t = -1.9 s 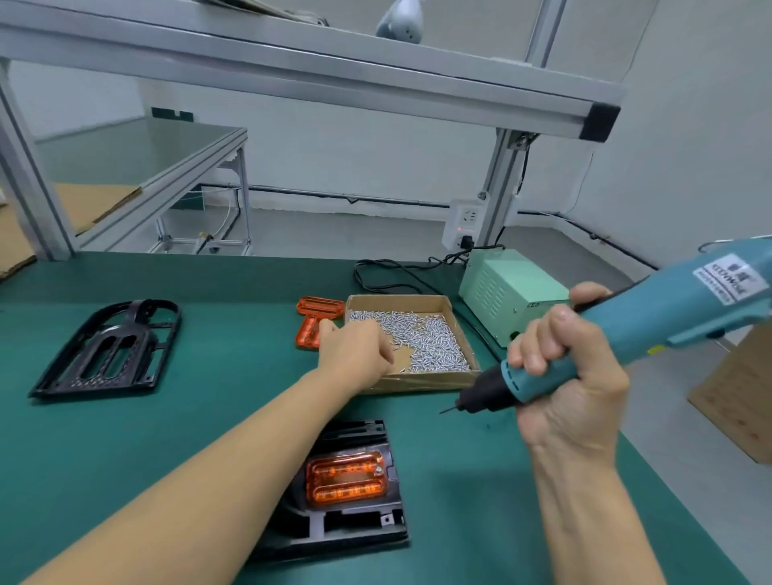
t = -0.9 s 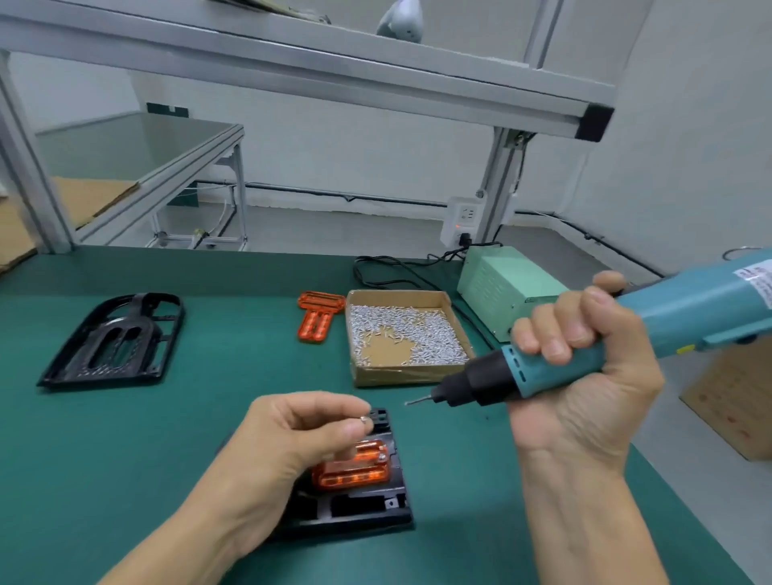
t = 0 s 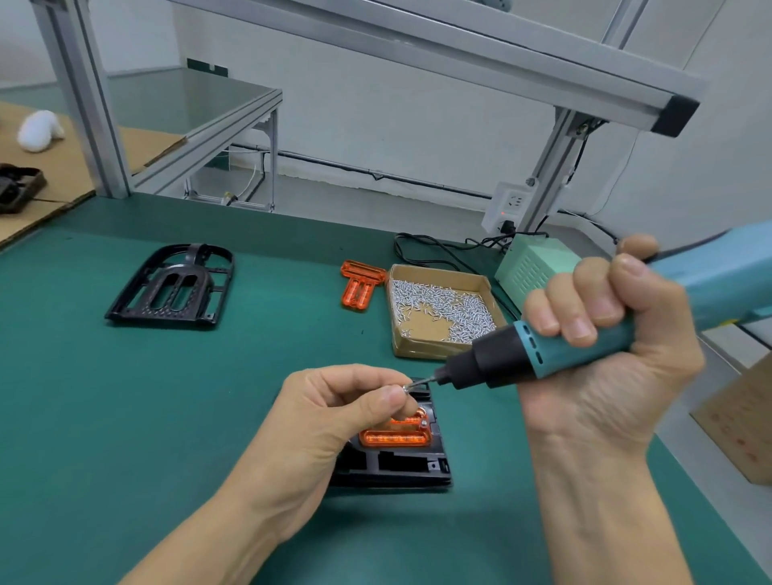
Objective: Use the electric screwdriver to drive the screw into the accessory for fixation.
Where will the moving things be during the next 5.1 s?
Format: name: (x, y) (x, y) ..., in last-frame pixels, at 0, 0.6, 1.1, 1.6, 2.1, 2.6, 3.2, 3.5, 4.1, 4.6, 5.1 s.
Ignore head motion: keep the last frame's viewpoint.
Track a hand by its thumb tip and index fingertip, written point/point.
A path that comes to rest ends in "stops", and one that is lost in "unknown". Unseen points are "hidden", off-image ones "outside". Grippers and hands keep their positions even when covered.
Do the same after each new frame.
teal electric screwdriver: (639, 308) (626, 318) (556, 321) (405, 305) (365, 281) (347, 279) (358, 287) (359, 280) (660, 186) (648, 452) (648, 468)
small silver screw: (405, 388) (407, 386) (398, 389) (370, 415) (365, 418) (363, 419) (363, 423) (360, 423) (358, 427) hidden hidden
left hand: (404, 402)/(414, 388) (405, 400)/(415, 386) (350, 390)/(344, 321) (360, 495)/(349, 348) (361, 488)/(344, 344) (361, 489)/(341, 344) (352, 496)/(339, 346) (353, 492)/(345, 348) (352, 496)/(353, 370) (345, 506)/(354, 378) (343, 509)/(355, 384)
right hand: (607, 266)/(630, 251) (599, 275)/(625, 253) (550, 271)/(570, 250) (416, 290)/(427, 274) (367, 296)/(370, 277) (353, 303)/(365, 283) (361, 314)/(357, 277) (357, 318)/(355, 285) (604, 174)/(632, 178) (576, 407)/(601, 421) (558, 411)/(606, 431)

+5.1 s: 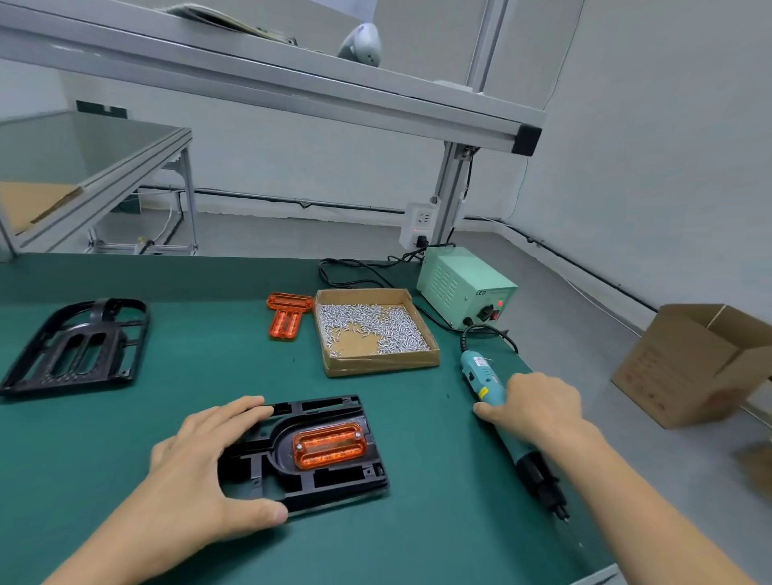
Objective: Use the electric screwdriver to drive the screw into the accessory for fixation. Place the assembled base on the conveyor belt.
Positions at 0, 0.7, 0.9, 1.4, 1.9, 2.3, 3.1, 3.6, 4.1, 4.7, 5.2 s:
black base with orange reflector: (302, 454) (302, 454) (302, 454) (299, 460) (255, 445) (25, 459) hidden hidden hidden outside hidden
left hand: (282, 532)/(283, 411) (280, 534)/(264, 389) (278, 532)/(245, 389) (278, 517)/(231, 395) (223, 459)/(165, 423) outside unknown
right hand: (478, 398)/(517, 407) (467, 373)/(494, 356) (408, 373)/(407, 341) (326, 414)/(303, 385) (289, 408)/(280, 389) (103, 423)/(98, 382) outside outside outside outside outside

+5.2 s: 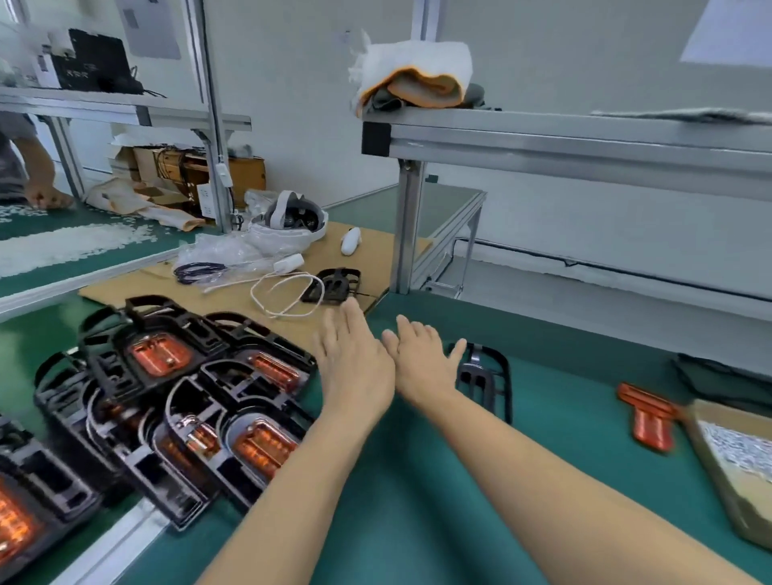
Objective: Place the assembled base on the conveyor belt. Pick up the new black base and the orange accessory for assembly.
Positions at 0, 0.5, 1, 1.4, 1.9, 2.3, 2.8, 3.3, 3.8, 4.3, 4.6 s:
black plastic base: (480, 384) (480, 384) (496, 377) (571, 400) (670, 457) (674, 572) outside outside stops
orange reflector: (653, 431) (653, 431) (653, 431) (653, 431) (653, 431) (653, 431) (653, 431) (655, 417) outside outside outside
left hand: (360, 336)/(340, 289) (447, 382)/(426, 360) (486, 390)/(461, 362) (559, 428)/(531, 388) (569, 406)/(602, 423) (632, 531)/(627, 484) (632, 530)/(651, 491) (621, 488)/(638, 462) outside outside outside
right hand: (393, 329)/(400, 313) (496, 384)/(510, 368) (521, 386)/(537, 370) (624, 404)/(621, 374) (751, 537)/(703, 465) outside (695, 439)/(676, 426) (656, 431)/(644, 418) outside outside outside

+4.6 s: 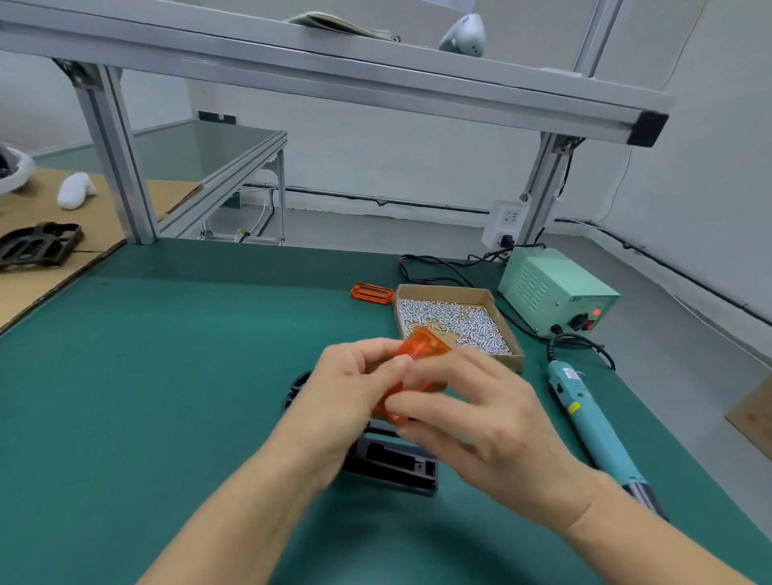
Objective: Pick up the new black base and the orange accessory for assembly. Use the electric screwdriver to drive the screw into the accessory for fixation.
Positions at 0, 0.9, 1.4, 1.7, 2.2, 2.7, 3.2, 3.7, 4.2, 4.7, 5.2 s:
teal electric screwdriver: (600, 434) (600, 434) (600, 434) (600, 434) (638, 415) (690, 348) (694, 322) (637, 301) (576, 284) (577, 288) (564, 290)
black plastic base: (376, 449) (366, 434) (371, 436) (366, 442) stops
orange reflector: (413, 368) (391, 416) (391, 425) stops
left hand: (416, 358)/(438, 362) (329, 381)/(354, 361) (374, 419)/(383, 397) (376, 396)/(385, 376) (448, 338)/(453, 337) (453, 342)/(455, 349) (446, 319)/(454, 332) (417, 356)/(424, 347) (403, 361)/(413, 349) (404, 362)/(414, 352) (407, 366)/(412, 356)
right hand: (402, 399)/(390, 389) (408, 440)/(395, 409) (413, 426)/(400, 396) (554, 423)/(584, 378) (602, 435)/(590, 412) (674, 334)/(651, 322) (621, 327)/(640, 314) (601, 269)/(615, 281) (562, 243)/(578, 259) (561, 247)/(579, 257) (542, 260)/(558, 248)

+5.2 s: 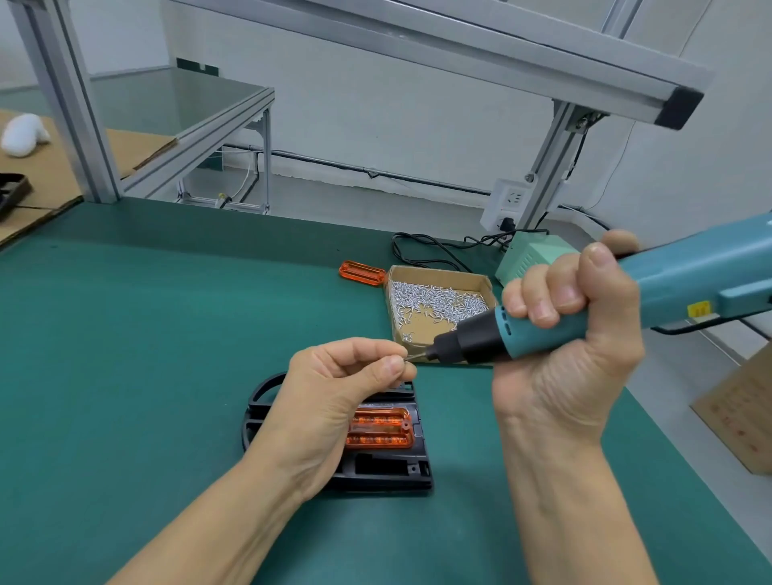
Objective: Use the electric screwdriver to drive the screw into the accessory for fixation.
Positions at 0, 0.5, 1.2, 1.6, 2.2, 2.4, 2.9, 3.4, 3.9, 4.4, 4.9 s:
teal electric screwdriver: (633, 302) (624, 294) (523, 293) (496, 282) (463, 277) (485, 284) (513, 285) (514, 287) (493, 291) (612, 225) (709, 315)
small silver screw: (405, 358) (425, 374) (410, 419) (408, 421) stops
left hand: (404, 369)/(410, 355) (353, 363)/(392, 357) (354, 407)/(416, 425) (360, 406)/(416, 426) (389, 404)/(412, 410) (401, 489)/(394, 364) (402, 495)/(393, 359) (404, 490)/(390, 357) (400, 490)/(385, 350) (401, 490)/(402, 389) (421, 299)/(431, 302)
right hand: (579, 254)/(600, 241) (572, 254)/(594, 248) (461, 297)/(476, 279) (431, 295)/(444, 278) (402, 305)/(408, 280) (410, 310)/(426, 279) (423, 316)/(442, 288) (436, 313)/(457, 299) (417, 330)/(434, 306) (517, 247)/(518, 201) (604, 289)/(637, 278)

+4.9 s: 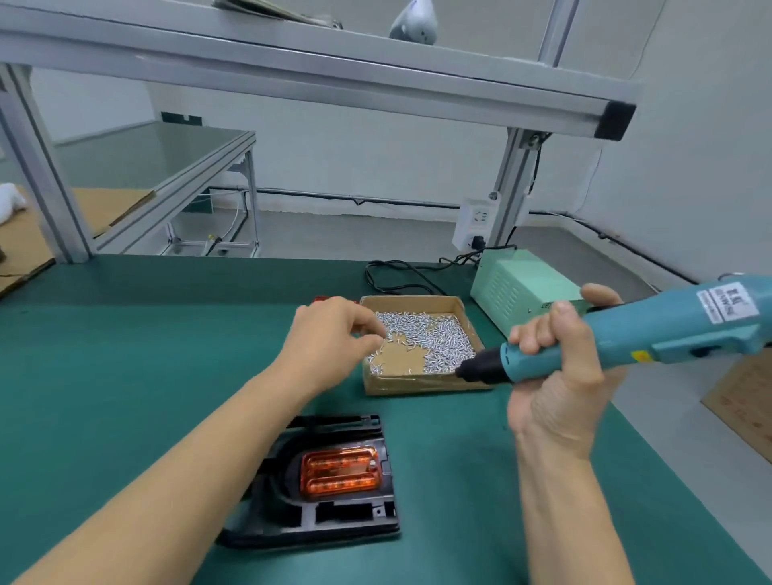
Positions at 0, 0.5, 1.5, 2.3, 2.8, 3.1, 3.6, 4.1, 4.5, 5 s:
teal electric screwdriver: (627, 335) (642, 336) (539, 314) (519, 327) (516, 328) (516, 332) (524, 340) (522, 339) (459, 328) (402, 304)
small silver screw: hidden hidden (328, 387) (332, 396) (338, 397) (334, 399) (334, 401) (341, 401) (311, 445) (291, 474)
left hand: (382, 332)/(392, 334) (416, 361)/(421, 367) (342, 397)/(336, 400) (334, 402)/(342, 402) (337, 400)/(342, 407) (334, 401)/(339, 405) (334, 411)/(342, 401) (351, 414)/(353, 390) (277, 403)/(287, 371) (295, 460)/(304, 404)
right hand: (549, 308)/(579, 295) (551, 309)/(579, 300) (513, 281)/(530, 272) (485, 292)/(500, 276) (466, 294)/(493, 285) (471, 305)/(487, 287) (475, 314)/(494, 301) (472, 311)/(492, 300) (412, 314)/(428, 292) (337, 331)/(346, 307)

